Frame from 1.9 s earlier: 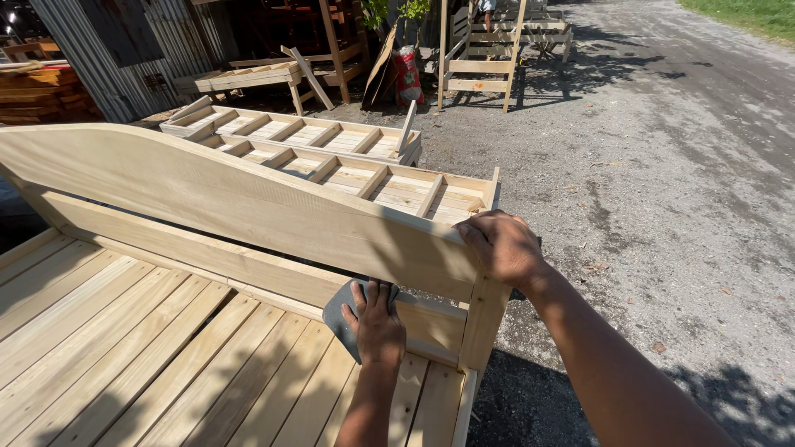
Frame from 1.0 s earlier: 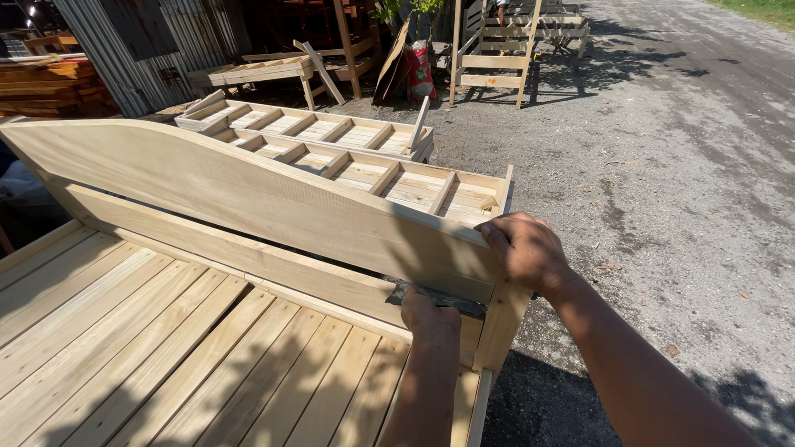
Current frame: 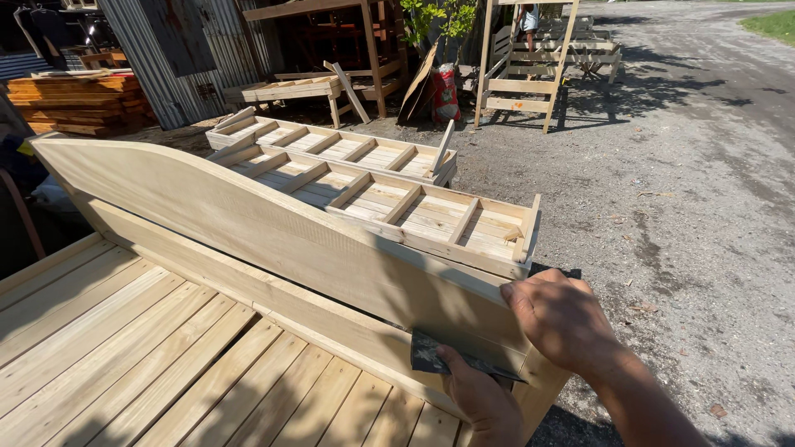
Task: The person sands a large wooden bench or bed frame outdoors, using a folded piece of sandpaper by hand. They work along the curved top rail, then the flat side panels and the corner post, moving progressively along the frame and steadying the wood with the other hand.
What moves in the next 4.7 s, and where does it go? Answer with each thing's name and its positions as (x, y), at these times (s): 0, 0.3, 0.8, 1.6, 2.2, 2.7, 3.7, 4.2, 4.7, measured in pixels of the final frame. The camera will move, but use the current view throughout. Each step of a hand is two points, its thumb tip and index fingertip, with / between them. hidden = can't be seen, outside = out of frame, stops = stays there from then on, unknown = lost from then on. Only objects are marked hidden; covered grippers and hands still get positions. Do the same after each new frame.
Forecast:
folded dark gray sandpaper: (453, 359) (359, 315) (346, 300) (391, 310) (342, 294) (308, 281) (263, 261) (333, 278) (462, 316)
left hand: (432, 346)/(442, 333) (366, 308)/(372, 303) (361, 299)/(358, 305) (410, 313)/(384, 299) (361, 296)/(338, 289) (321, 279)/(301, 272) (277, 258)/(269, 260) (354, 279)/(316, 267) (513, 335)/(488, 303)
right hand: (508, 293)/(510, 300) (501, 300)/(502, 299) (491, 291)/(504, 309) (497, 281)/(516, 318) (495, 288)/(511, 313) (490, 285)/(518, 320) (434, 277)/(449, 279) (482, 289)/(482, 294) (545, 269)/(533, 282)

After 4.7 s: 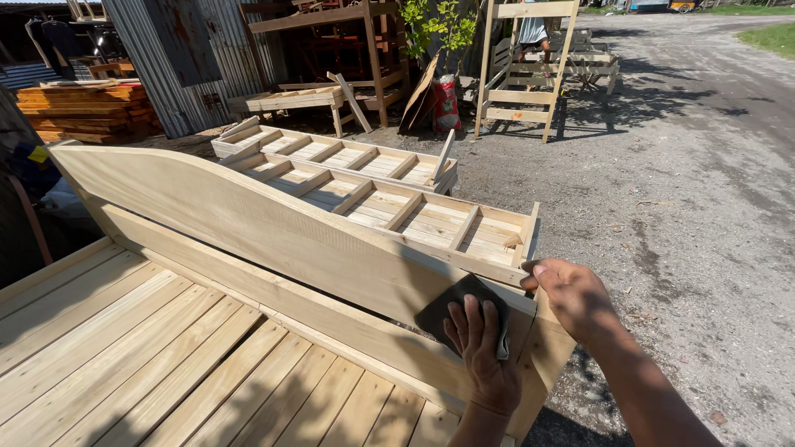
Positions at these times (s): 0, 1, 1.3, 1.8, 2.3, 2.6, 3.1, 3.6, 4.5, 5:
folded dark gray sandpaper: (462, 315) (487, 285) (486, 287) (512, 283) (519, 278) (511, 291) (514, 288) (512, 285) (530, 284) (530, 318)
left hand: (512, 334)/(487, 302) (555, 295)/(535, 285) (553, 290)/(533, 280) (566, 310)/(562, 289) (573, 299)/(568, 284) (570, 310)/(565, 288) (573, 307)/(566, 286) (571, 299)/(561, 281) (582, 319)/(576, 298) (573, 349)/(578, 300)
right hand: (541, 270)/(530, 283) (562, 278)/(541, 271) (558, 283)/(536, 269) (575, 277)/(545, 267) (573, 278)/(546, 267) (574, 274)/(540, 266) (571, 267)/(545, 261) (566, 278)/(547, 264) (607, 277)/(543, 275) (601, 282)/(541, 281)

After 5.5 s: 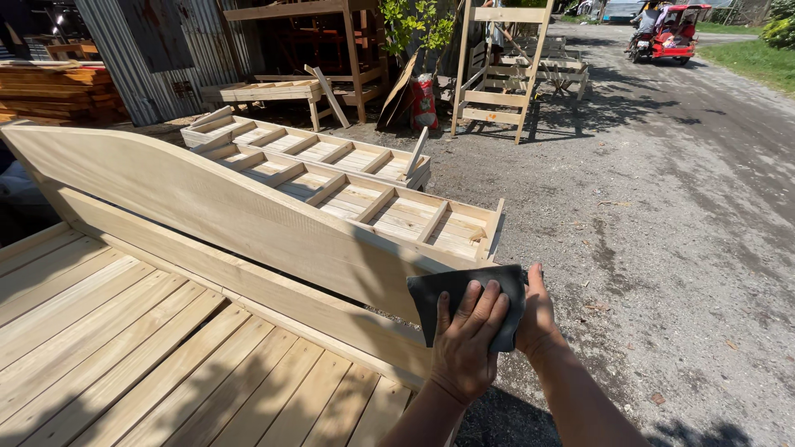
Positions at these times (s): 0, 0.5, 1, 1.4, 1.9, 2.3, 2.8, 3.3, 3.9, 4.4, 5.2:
folded dark gray sandpaper: (466, 304) (466, 306) (436, 282) (420, 274) (500, 316) (497, 305) (496, 291) (494, 282) (488, 259) (498, 264) (618, 285)
left hand: (500, 325)/(503, 285) (489, 335)/(497, 300) (492, 308)/(482, 273) (481, 301)/(472, 260) (517, 341)/(530, 301) (526, 330)/(534, 288) (527, 324)/(533, 277) (530, 309)/(530, 268) (527, 298)/(525, 256) (533, 303)/(540, 263) (585, 321)/(586, 293)
right hand: (540, 264)/(485, 268) (537, 263)/(482, 268) (533, 269)/(483, 276) (521, 269)/(483, 272) (521, 257)/(489, 253) (515, 251)/(486, 245) (518, 257)/(490, 248) (513, 255)/(484, 243) (517, 252)/(487, 242) (520, 244)/(489, 234) (598, 274)/(525, 253)

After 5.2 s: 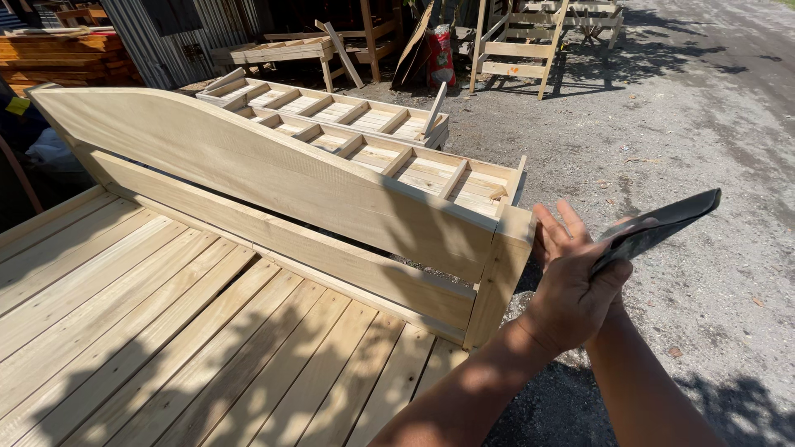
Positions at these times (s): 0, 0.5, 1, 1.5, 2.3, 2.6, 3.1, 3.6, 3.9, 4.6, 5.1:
folded dark gray sandpaper: (655, 228) (633, 218) (540, 251) (543, 247) (543, 236) (546, 241) (544, 260) (553, 239) (547, 239) (543, 226) (542, 207)
left hand: (616, 266)/(618, 238) (508, 208)/(492, 222) (507, 205)/(496, 221) stops
right hand: (631, 221)/(554, 202) (621, 245)/(634, 212) (537, 261)/(539, 226) (540, 250)/(536, 222) (542, 250)/(536, 226) (540, 243)/(538, 230) (544, 256)/(545, 229) (550, 238)/(534, 232) (545, 241)/(540, 222) (540, 243)/(533, 219) (539, 226)/(533, 206)

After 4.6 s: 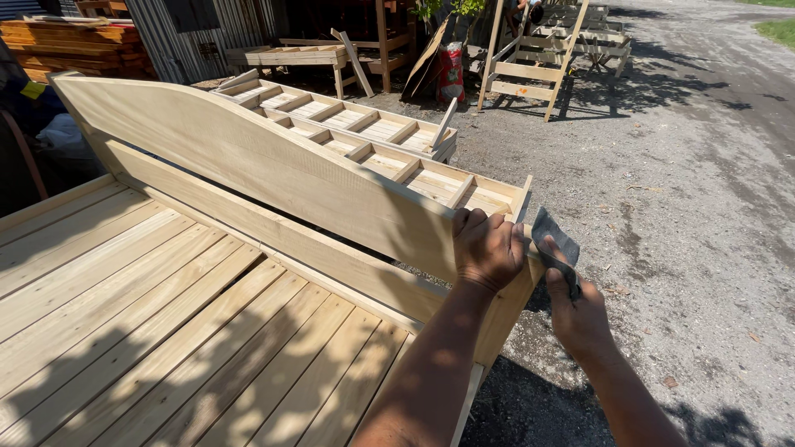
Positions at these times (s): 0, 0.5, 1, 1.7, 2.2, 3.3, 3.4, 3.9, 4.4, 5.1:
folded dark gray sandpaper: (555, 246) (554, 227) (557, 236) (555, 262) (558, 253) (551, 237) (549, 224) (548, 221) (538, 225) (534, 216)
left hand: (520, 225)/(509, 240) (522, 225)/(511, 238) (519, 224)/(512, 236) (521, 225)/(510, 239) (520, 226)/(508, 241) (517, 224)/(509, 236) (515, 226)/(506, 236) (505, 232)/(500, 235) (499, 227)/(493, 234) (498, 231)/(497, 206)
right hand: (552, 263)/(544, 239) (550, 246)/(544, 226) (552, 254)/(544, 256) (554, 266)/(546, 243) (557, 259)/(541, 260) (540, 250)/(540, 229) (537, 234)/(539, 214) (526, 237)/(523, 215) (517, 248)/(510, 225) (520, 241)/(513, 221)

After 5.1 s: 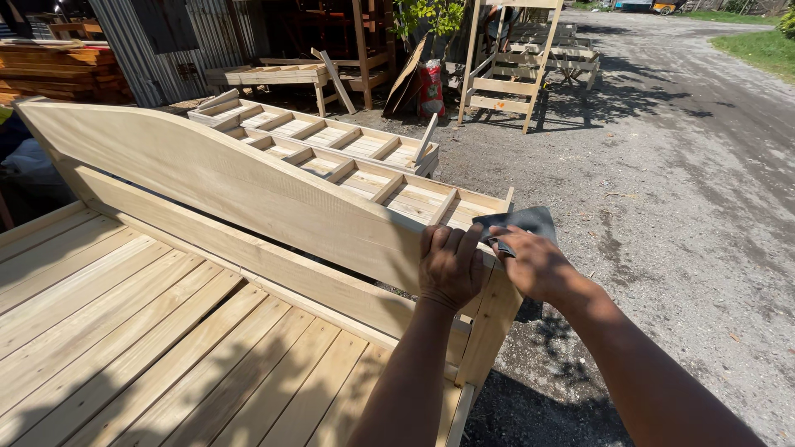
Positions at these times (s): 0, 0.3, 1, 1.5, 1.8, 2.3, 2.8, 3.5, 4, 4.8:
folded dark gray sandpaper: (515, 232) (512, 234) (527, 259) (519, 256) (526, 257) (536, 287) (538, 274) (533, 264) (518, 324) (508, 338)
right hand: (503, 257)/(495, 237) (511, 260)/(499, 243) (514, 280)/(501, 256) (512, 276)/(497, 252) (518, 277)/(506, 253) (531, 292)/(528, 265) (532, 278)/(525, 253) (530, 271)/(520, 245) (527, 312)/(502, 299) (514, 336)/(502, 327)

